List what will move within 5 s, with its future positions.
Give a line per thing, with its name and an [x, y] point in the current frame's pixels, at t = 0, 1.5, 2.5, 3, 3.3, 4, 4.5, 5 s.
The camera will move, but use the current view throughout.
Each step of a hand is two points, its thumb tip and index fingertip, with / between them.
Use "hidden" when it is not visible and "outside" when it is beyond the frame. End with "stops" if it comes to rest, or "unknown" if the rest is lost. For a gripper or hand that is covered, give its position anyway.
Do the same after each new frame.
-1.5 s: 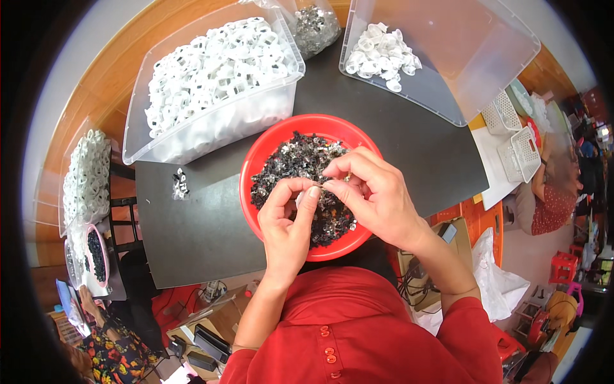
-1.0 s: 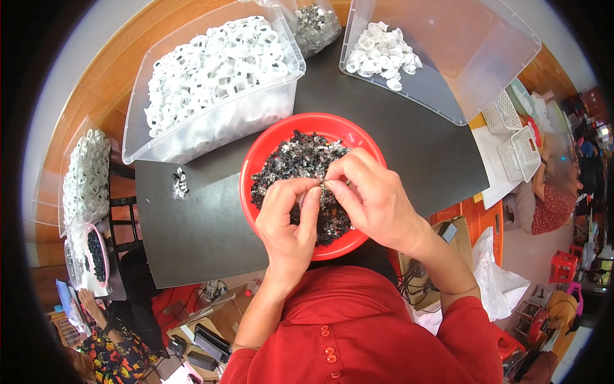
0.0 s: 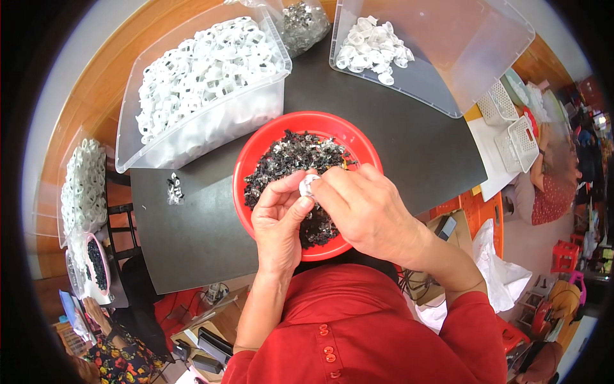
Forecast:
round white plastic socket: [310, 186] [293, 194] [306, 196] [308, 198] [313, 197] [325, 212] [324, 213] [299, 204]
small metal contact clip: hidden hidden hidden hidden [332, 180] [324, 198] [321, 198] [319, 195]
left hand: [310, 201]/[298, 174] [285, 196]/[290, 173] [305, 194]/[308, 180] [310, 196]/[312, 183] [316, 194]/[320, 181] [314, 198]/[324, 195] [314, 200]/[321, 203] [314, 198]/[316, 198]
right hand: [326, 201]/[323, 191] [346, 169]/[345, 166] [361, 155]/[366, 151] [354, 164]/[358, 156] [346, 185]/[349, 174] [334, 205]/[333, 192] [333, 200]/[328, 192] [333, 197]/[332, 190]

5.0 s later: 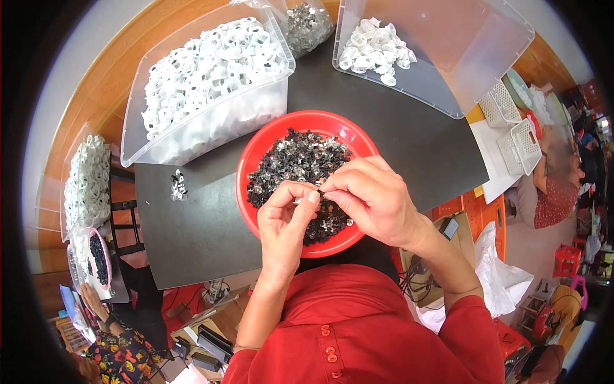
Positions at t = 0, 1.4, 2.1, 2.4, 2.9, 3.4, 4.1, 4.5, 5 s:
round white plastic socket: [300, 201] [318, 192] [319, 191] [315, 186] [307, 181] [301, 159] hidden hidden hidden
left hand: [315, 196]/[317, 195] [301, 190]/[316, 175] [305, 195]/[313, 174] [304, 191]/[308, 174] [301, 190]/[305, 174] [277, 149]/[285, 132] [259, 220]/[248, 204] [261, 217]/[244, 200] [262, 215]/[248, 198]
right hand: [333, 194]/[333, 187] [334, 196]/[339, 189] [331, 199]/[334, 192] [326, 199]/[330, 191] [317, 193]/[318, 182] [362, 163]/[363, 156] [388, 39]/[392, 29] [361, 32]/[373, 22] [366, 41]/[373, 29]

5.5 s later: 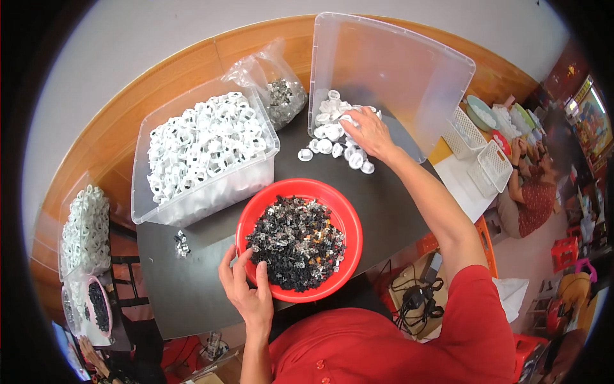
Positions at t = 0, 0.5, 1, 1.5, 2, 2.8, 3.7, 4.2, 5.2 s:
round white plastic socket: hidden hidden [392, 170] [392, 170] [388, 173] [324, 247] [317, 254] stops
bunch of white plastic sockets: [342, 142] [346, 166] stops
left hand: [259, 266]/[248, 253] [258, 264]/[247, 253] outside/[255, 371] unknown
right hand: [342, 124]/[345, 115] [354, 144]/[358, 129] [399, 172]/[400, 167] [404, 177]/[402, 172] [391, 179]/[393, 168] [329, 246]/[322, 235] [317, 259]/[310, 230] [321, 255]/[309, 232] [321, 232]/[315, 227]

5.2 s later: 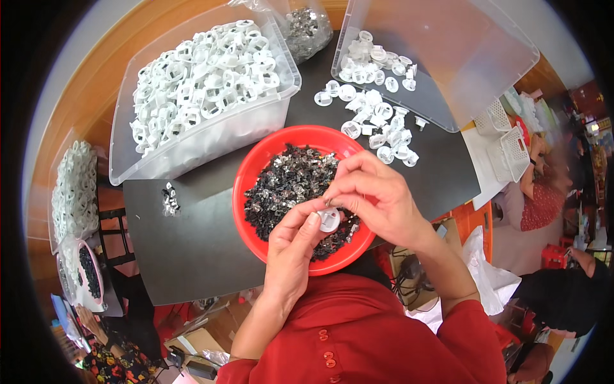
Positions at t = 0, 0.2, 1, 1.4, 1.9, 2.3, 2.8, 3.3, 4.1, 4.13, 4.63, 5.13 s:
round white plastic socket: [328, 220] [326, 226] [310, 227] [327, 222] [328, 216] [326, 215] [326, 215] [323, 218] [312, 219] [311, 219] [302, 216] [306, 217]
small metal contact clip: [327, 204] [323, 212] [316, 209] [335, 203] [329, 217] [327, 216] [327, 214] [325, 216] [313, 217] [312, 217] [305, 217] hidden
left hand: [313, 215]/[322, 201] [316, 218]/[322, 209] [316, 223]/[319, 219] [315, 223]/[325, 205] [321, 224]/[320, 191] [321, 224]/[321, 195] [318, 223]/[326, 196] [322, 224]/[326, 196] [305, 221]/[313, 198] [304, 221]/[311, 198] [298, 217]/[302, 193] [303, 219]/[309, 197]
right hand: [339, 198]/[333, 191] [333, 209]/[326, 205] [326, 218]/[324, 213] [340, 209]/[346, 205] [339, 223]/[342, 217] [336, 225]/[339, 219] [330, 220]/[341, 208] [336, 216]/[333, 213] [369, 200]/[368, 197] [373, 200]/[372, 196] [360, 198]/[360, 197] [361, 207]/[364, 209]

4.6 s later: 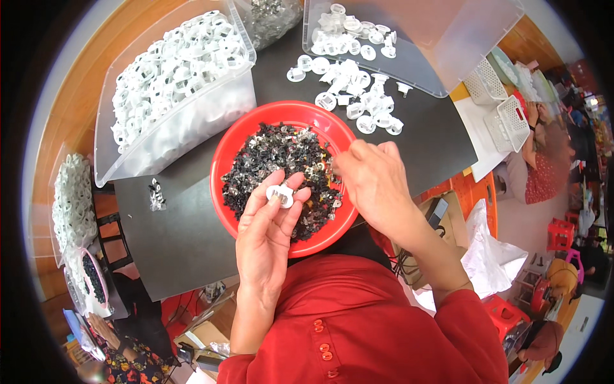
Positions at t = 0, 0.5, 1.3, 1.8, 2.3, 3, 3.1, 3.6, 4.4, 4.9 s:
round white plastic socket: [280, 196] [283, 197] [293, 203] [288, 208] [293, 191] [293, 194] [292, 195] [294, 207] hidden hidden
small metal contact clip: hidden hidden [307, 191] [303, 204] [306, 191] [296, 193] [296, 192] hidden hidden hidden
left hand: [274, 197]/[278, 172] [278, 198]/[284, 175] [307, 200]/[309, 193] [300, 208]/[303, 209] [286, 194]/[298, 174] [299, 209]/[290, 174] [299, 210]/[290, 175] [304, 216]/[297, 183] [225, 104]/[259, 92] [273, 204]/[278, 199]
right hand: [341, 173]/[342, 171] [344, 182]/[348, 184] [319, 195]/[315, 185] [318, 203]/[318, 198] [322, 201]/[325, 192] [310, 205]/[316, 195] [309, 207]/[316, 196] [306, 213]/[305, 205] [371, 167]/[368, 163] [379, 75]/[381, 74]

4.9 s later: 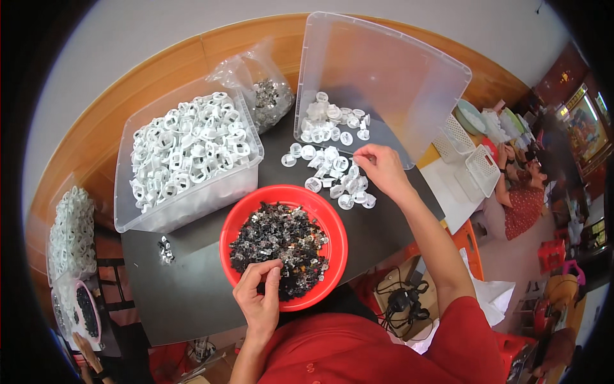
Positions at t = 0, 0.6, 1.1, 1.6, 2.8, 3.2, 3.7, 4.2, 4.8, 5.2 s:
round white plastic socket: hidden [318, 199] [277, 252] [284, 262] [290, 266] [304, 261] [280, 261] [281, 264] [300, 269] [293, 273]
small metal contact clip: hidden hidden hidden hidden hidden hidden hidden [311, 239] [300, 252] [298, 248]
left hand: [273, 269]/[276, 265] [283, 268]/[278, 246] [278, 260]/[268, 235] [281, 264]/[280, 247] [299, 259]/[299, 255] [295, 259]/[300, 245] [274, 262]/[276, 247] [285, 262]/[287, 251] [294, 258]/[301, 256] [288, 260]/[295, 261]
right hand: [356, 158]/[357, 156] [328, 192]/[329, 194] [322, 230]/[325, 225] [324, 234]/[327, 230] [307, 255]/[310, 249] [307, 245]/[310, 242] [330, 238]/[326, 236] [322, 238]/[322, 235] [309, 247]/[309, 243] [311, 245]/[309, 241]

